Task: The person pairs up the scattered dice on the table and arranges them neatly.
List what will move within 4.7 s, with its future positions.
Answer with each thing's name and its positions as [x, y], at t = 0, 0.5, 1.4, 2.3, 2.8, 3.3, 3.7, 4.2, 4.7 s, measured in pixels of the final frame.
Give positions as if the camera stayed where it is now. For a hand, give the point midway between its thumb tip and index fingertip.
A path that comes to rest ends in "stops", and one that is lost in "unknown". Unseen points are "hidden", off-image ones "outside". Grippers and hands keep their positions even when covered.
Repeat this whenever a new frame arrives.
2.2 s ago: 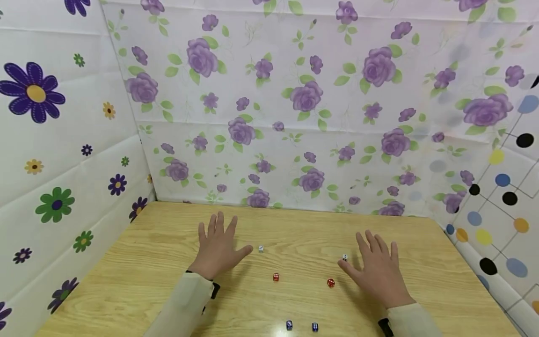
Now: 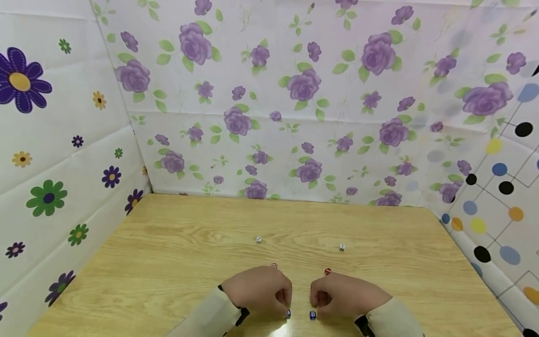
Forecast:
blue die: [288, 314] [288, 315] [291, 318] [292, 320] [294, 324] stops
blue die: [312, 315] [311, 316] [305, 322] [302, 325] stops
left hand: [284, 306] [284, 312] [286, 314] [288, 319] [288, 320] [288, 318] [288, 318] [286, 319] [283, 317]
right hand: [312, 305] [310, 312] [304, 317] [301, 320] stops

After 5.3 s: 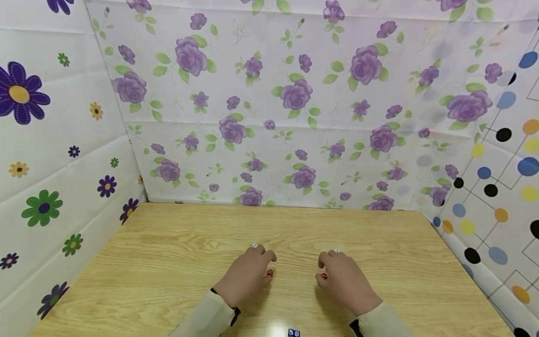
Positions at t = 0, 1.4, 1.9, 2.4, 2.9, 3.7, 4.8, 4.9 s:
red die: [269, 273] [268, 277] [274, 283] [287, 281] [288, 284] [294, 282] stops
red die: [324, 276] [325, 279] [323, 279] [312, 280] [309, 280] [303, 281] stops
left hand: [270, 267] [264, 281] [273, 284] [286, 279] [283, 281] [289, 277] stops
right hand: [314, 271] [320, 281] [318, 280] [310, 281] [306, 277] [300, 278] stops

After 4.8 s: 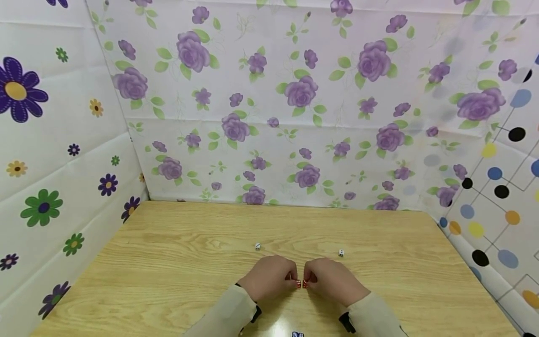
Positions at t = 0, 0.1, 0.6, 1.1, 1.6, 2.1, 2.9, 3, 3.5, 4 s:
white die: [258, 246] [258, 246] [258, 246] [258, 246] [258, 246] [258, 246] [260, 246] [260, 247] [270, 250] hidden
white die: [341, 253] [341, 253] [341, 253] [341, 253] [341, 253] [341, 253] hidden hidden hidden [325, 257]
left hand: [293, 282] [293, 282] [293, 283] [296, 284] [285, 267] [257, 244] [252, 245] [252, 246] [266, 249] unknown
right hand: [302, 280] [301, 281] [300, 282] [299, 285] [315, 264] [333, 253] [335, 255] [334, 256] [335, 257] [322, 257]

